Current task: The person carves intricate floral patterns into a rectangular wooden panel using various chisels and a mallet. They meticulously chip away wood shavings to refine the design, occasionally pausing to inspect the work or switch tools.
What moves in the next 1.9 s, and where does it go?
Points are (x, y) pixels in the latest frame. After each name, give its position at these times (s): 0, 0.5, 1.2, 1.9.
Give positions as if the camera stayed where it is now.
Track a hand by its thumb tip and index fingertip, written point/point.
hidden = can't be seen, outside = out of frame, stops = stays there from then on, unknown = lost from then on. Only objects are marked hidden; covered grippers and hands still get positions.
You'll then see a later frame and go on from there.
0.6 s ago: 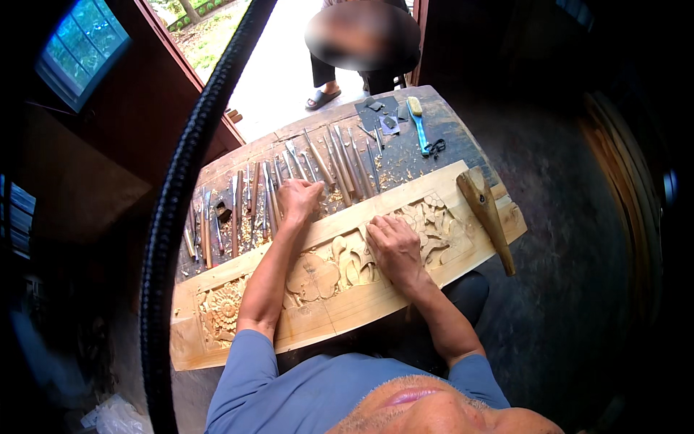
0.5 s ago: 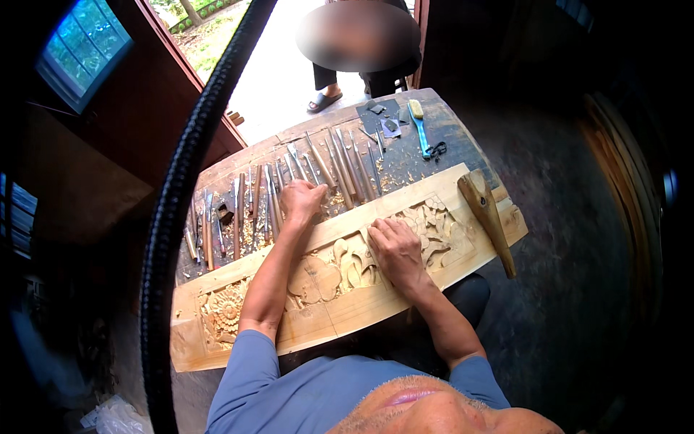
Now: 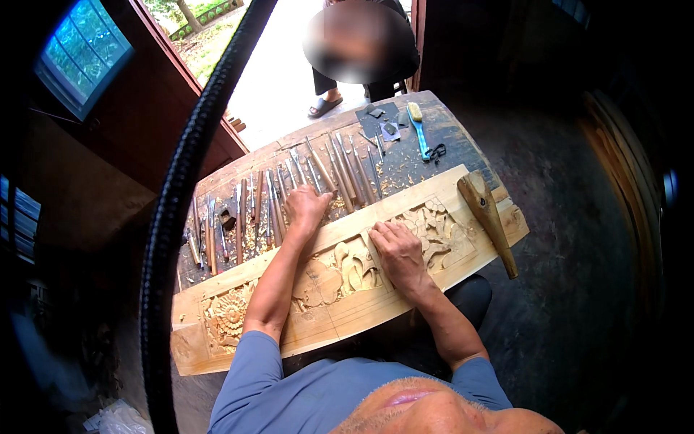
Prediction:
left hand: (326, 195)/(317, 207) (341, 203)/(328, 202) (384, 293)/(379, 272) (376, 301)/(371, 296)
right hand: (380, 240)/(375, 232) (383, 238)/(378, 231) (492, 202)/(502, 197) (480, 202)/(498, 192)

